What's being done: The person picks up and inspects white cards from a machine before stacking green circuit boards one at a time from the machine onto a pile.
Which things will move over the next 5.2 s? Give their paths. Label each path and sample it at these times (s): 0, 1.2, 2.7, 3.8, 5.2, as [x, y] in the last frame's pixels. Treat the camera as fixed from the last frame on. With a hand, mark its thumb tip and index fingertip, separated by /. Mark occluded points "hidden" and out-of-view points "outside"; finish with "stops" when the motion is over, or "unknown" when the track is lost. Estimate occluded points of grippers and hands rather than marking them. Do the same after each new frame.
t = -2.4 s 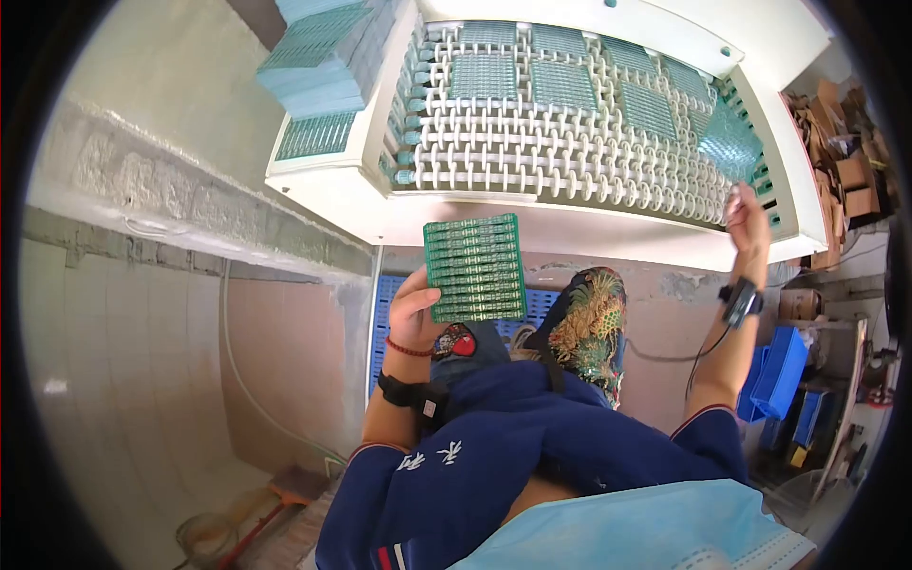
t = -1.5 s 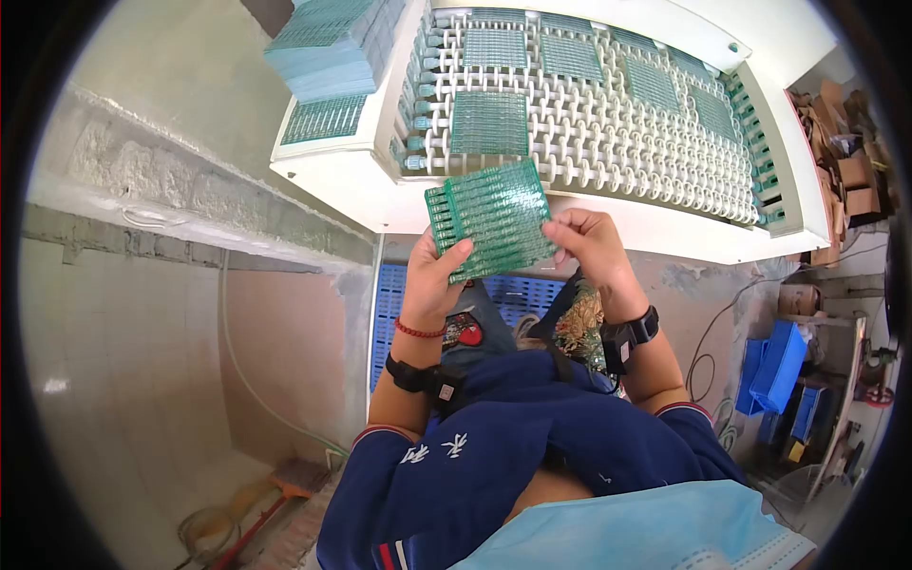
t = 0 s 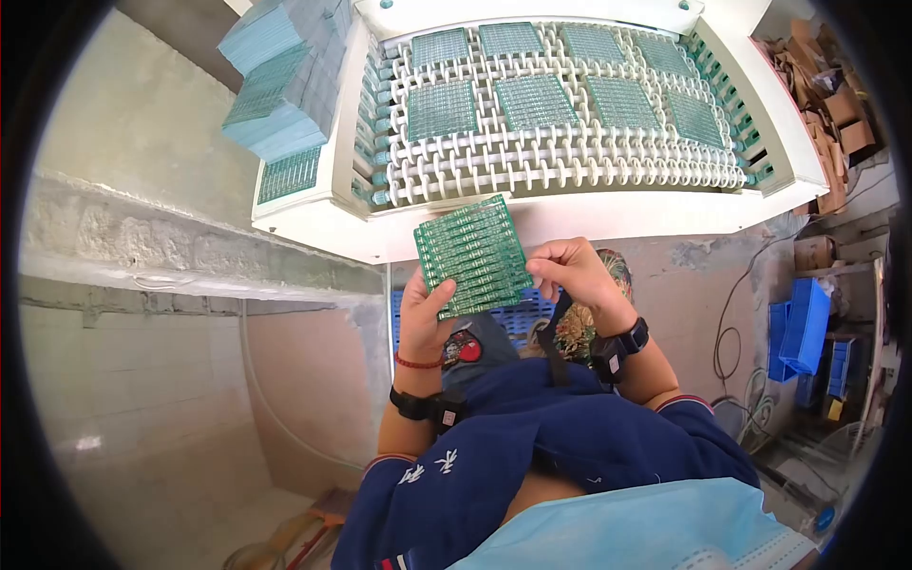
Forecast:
stack of green circuit boards: [469, 256] [436, 282] [457, 268] [483, 237] hidden
green circuit board: hidden [488, 168] [442, 58] stops
green circuit board: hidden hidden [695, 133] [670, 67] [670, 67]
left hand: [451, 282]/[454, 252] [398, 305]/[418, 274] [417, 290]/[445, 262] [469, 249]/[474, 232] [440, 180]/[405, 154]
right hand: [530, 265]/[527, 270] [523, 193]/[518, 197] [730, 138]/[735, 137] [545, 243]/[546, 247] [742, 220]/[735, 218]

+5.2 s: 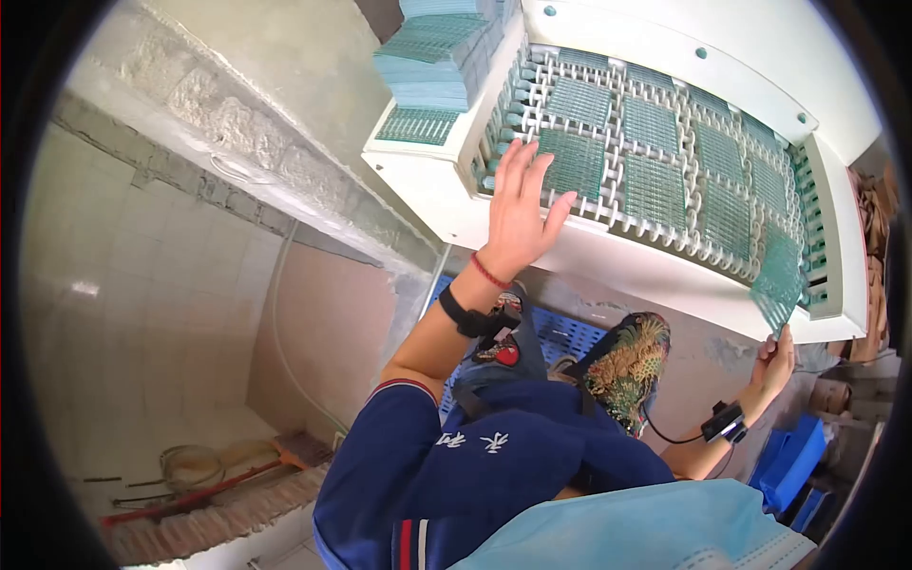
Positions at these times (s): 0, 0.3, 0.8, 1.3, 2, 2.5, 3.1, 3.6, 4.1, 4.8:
stack of green circuit boards: hidden [434, 34] [455, 30] [428, 41] [427, 48] [470, 198] [538, 276] [562, 252] [559, 258] [568, 269]
green circuit board: [570, 161] [588, 137] stops
green circuit board: [777, 285] [751, 270] [763, 301] [770, 306] [764, 313] [707, 256] [589, 123] stops
green circuit board: hidden hidden hidden hidden hidden hidden hidden [573, 239] [663, 179] [666, 146]
left hand: [568, 191]/[548, 155] [468, 77]/[425, 51] [450, 58]/[424, 46] [389, 48]/[404, 64] [389, 56]/[405, 55] [420, 210]/[455, 186] [497, 267]/[535, 264] [544, 258]/[554, 235] [528, 261]/[543, 240] [532, 271]/[560, 249]
right hand: [786, 331]/[781, 327] [764, 309]/[757, 306] [745, 328]/[739, 329] [743, 328]/[735, 328] [742, 338]/[735, 338] [710, 293]/[704, 290] [620, 235]/[618, 232] [624, 266]/[623, 268] [687, 228]/[685, 230] [766, 217]/[762, 224]

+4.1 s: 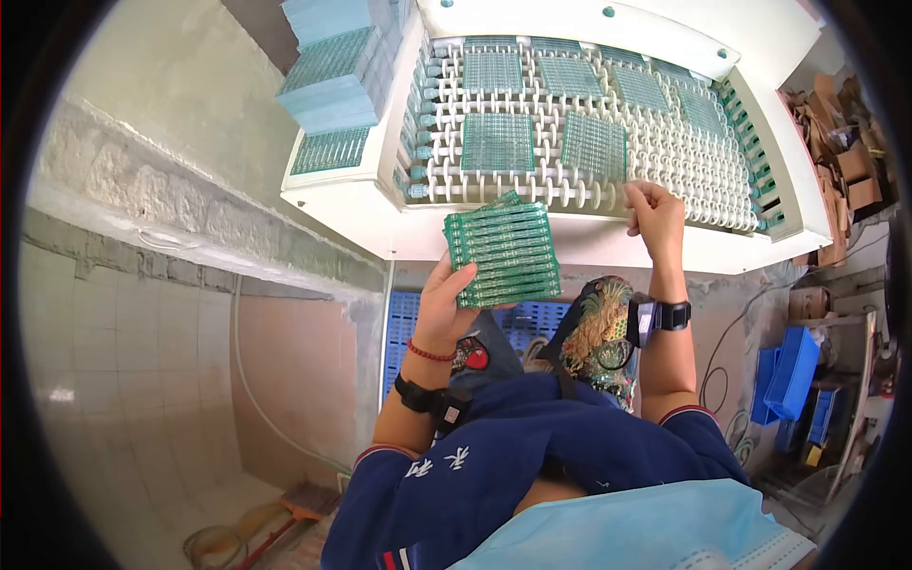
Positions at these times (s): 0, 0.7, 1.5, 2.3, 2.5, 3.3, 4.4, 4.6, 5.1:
stack of green circuit boards: [503, 254] [515, 262] [525, 262] [496, 270] [499, 269] [488, 299] [489, 262] [493, 264] [517, 270]
green circuit board: [594, 145] [588, 66] stops
green circuit board: hidden [673, 149] [647, 76] stops
green circuit board: hidden hidden hidden hidden hidden [495, 173] [532, 133] stops
green circuit board: hidden hidden hidden hidden hidden hidden hidden [707, 163] [733, 185]
left hand: [472, 264]/[483, 238] [478, 273]/[502, 243] [498, 271]/[505, 246] [472, 281]/[479, 255] [475, 280]/[482, 254] [449, 309]/[464, 279] [471, 276]/[475, 252] [474, 277]/[478, 254] [484, 283]/[498, 255]
right hand: [628, 188]/[626, 190] [705, 157]/[703, 164] [574, 273]/[573, 274] [549, 282]/[551, 281] [548, 287]/[553, 287] [543, 181]/[541, 190] [695, 164]/[696, 173] [730, 166]/[731, 176] [752, 218]/[746, 222]

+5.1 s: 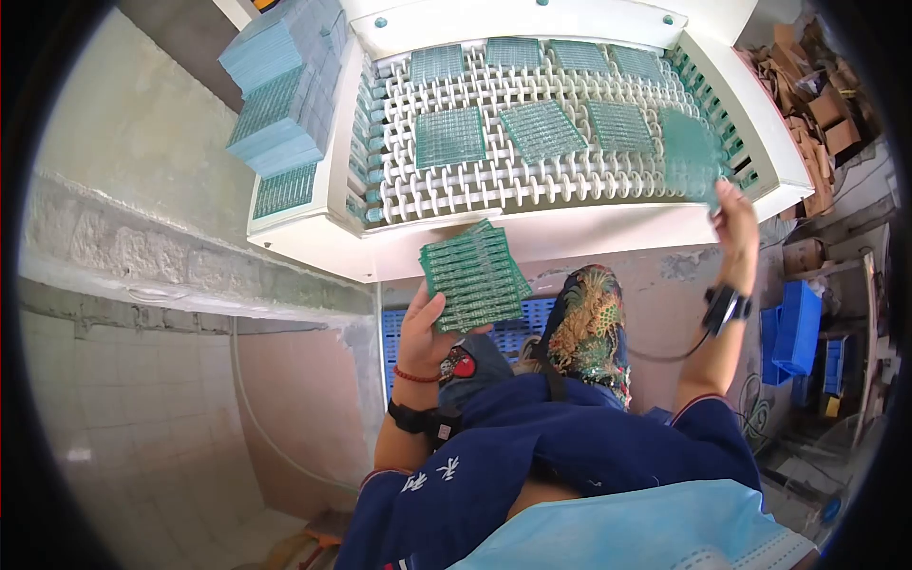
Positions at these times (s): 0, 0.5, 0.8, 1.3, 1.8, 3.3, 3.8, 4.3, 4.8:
stack of green circuit boards: [473, 278] [482, 282] [474, 277] [445, 279] [427, 293] [453, 277] [476, 275] [469, 269] [451, 240]
green circuit board: [690, 151] [664, 121] [664, 121] [664, 121] [664, 121] [664, 121] [664, 121] hidden hidden
green circuit board: hidden hidden hidden [532, 205] [448, 186] [442, 83] stops
green circuit board: hidden hidden hidden hidden hidden [698, 148] [673, 125] stops
left hand: [443, 295]/[455, 265] [447, 314]/[460, 278] [446, 305]/[451, 272] [426, 308]/[423, 276] [411, 321]/[403, 290] [441, 299]/[438, 273] [444, 307]/[461, 273] [447, 293]/[454, 269] [449, 255]/[445, 229]
right hand: [719, 182]/[714, 187] [539, 269]/[535, 274] [536, 281]/[532, 285] [571, 235]/[564, 243] [488, 211]/[484, 212] [727, 153]/[725, 158] [571, 277]/[567, 276] [529, 282]/[526, 286] [566, 241]/[562, 247]

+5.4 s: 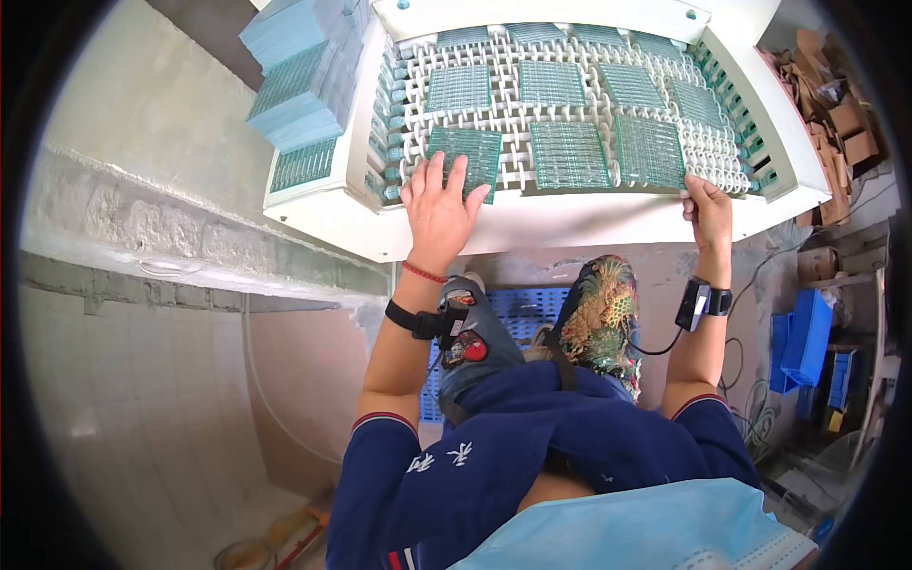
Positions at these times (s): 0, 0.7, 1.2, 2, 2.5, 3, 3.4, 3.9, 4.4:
stack of green circuit boards: hidden hidden [299, 81] [281, 98] [436, 167] [553, 243] [524, 252] [498, 270] [501, 267]
green circuit board: [465, 160] [462, 68] stops
green circuit board: [650, 152] [664, 118] stops
green circuit board: hidden hidden hidden hidden hidden hidden hidden [692, 98] [679, 77]
left hand: [484, 190]/[462, 160] [333, 70]/[293, 57] [301, 109]/[288, 91] [255, 118]/[269, 116] [392, 201]/[416, 194] [515, 258]/[539, 244] [501, 263]/[521, 242] [465, 294]/[488, 262] [477, 290]/[489, 264]
right hand: [689, 176]/[682, 181] [673, 210]/[666, 218] [651, 240]/[646, 246] [658, 252]/[652, 262] [645, 245]/[637, 249] [591, 258]/[583, 245] [572, 263]/[574, 255] [719, 115]/[717, 126] [630, 174]/[628, 171]

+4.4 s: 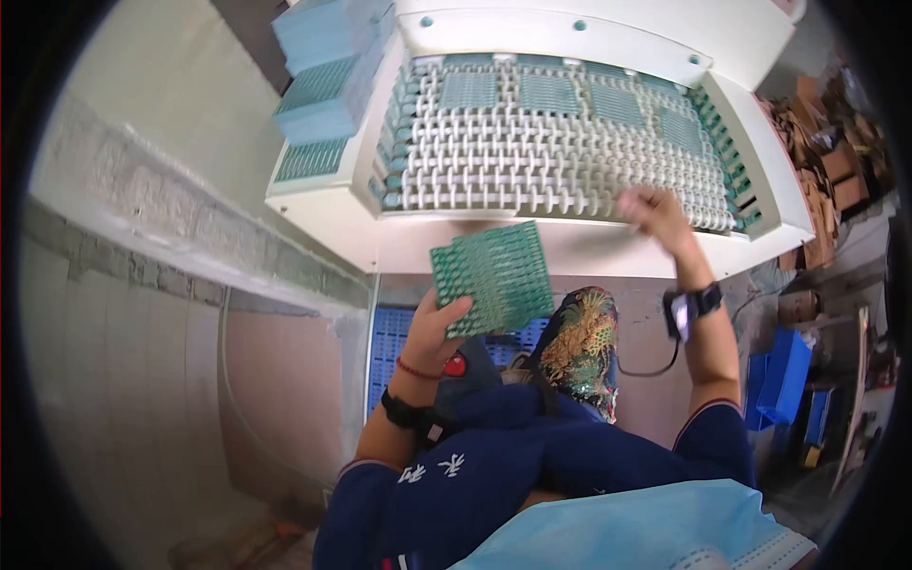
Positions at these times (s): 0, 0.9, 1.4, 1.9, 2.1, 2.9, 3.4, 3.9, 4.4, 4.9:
stack of green circuit boards: [492, 279] [463, 302] [483, 299] [522, 266] [521, 267] [495, 287] [488, 282] [469, 295] [479, 299] [474, 300]
green circuit board: hidden [516, 169] [562, 151] stops
green circuit board: hidden hidden [634, 178] [624, 148] stops
green circuit board: hidden hidden hidden hidden hidden [700, 173] [651, 152] stops
green circuit board: hidden hidden hidden hidden hidden hidden hidden [478, 204] [474, 183] [473, 169]
green circuit board: hidden hidden hidden hidden hidden hidden hidden hidden [482, 180] [554, 167]
left hand: [467, 299]/[481, 276] [432, 302]/[456, 289] [451, 308]/[476, 289] [504, 282]/[514, 260] [506, 283]/[516, 261] [469, 305]/[489, 274] [473, 301]/[480, 274] [457, 308]/[465, 281] [466, 310]/[476, 288] [459, 313]/[468, 289]
right hand: [621, 203]/[619, 201] [567, 172]/[565, 183] [671, 186]/[669, 195] [598, 252]/[596, 260] [614, 252]/[612, 263] [716, 194]/[730, 188] [535, 285]/[539, 290] [517, 212]/[519, 223] [511, 190]/[512, 196] [591, 176]/[590, 181]

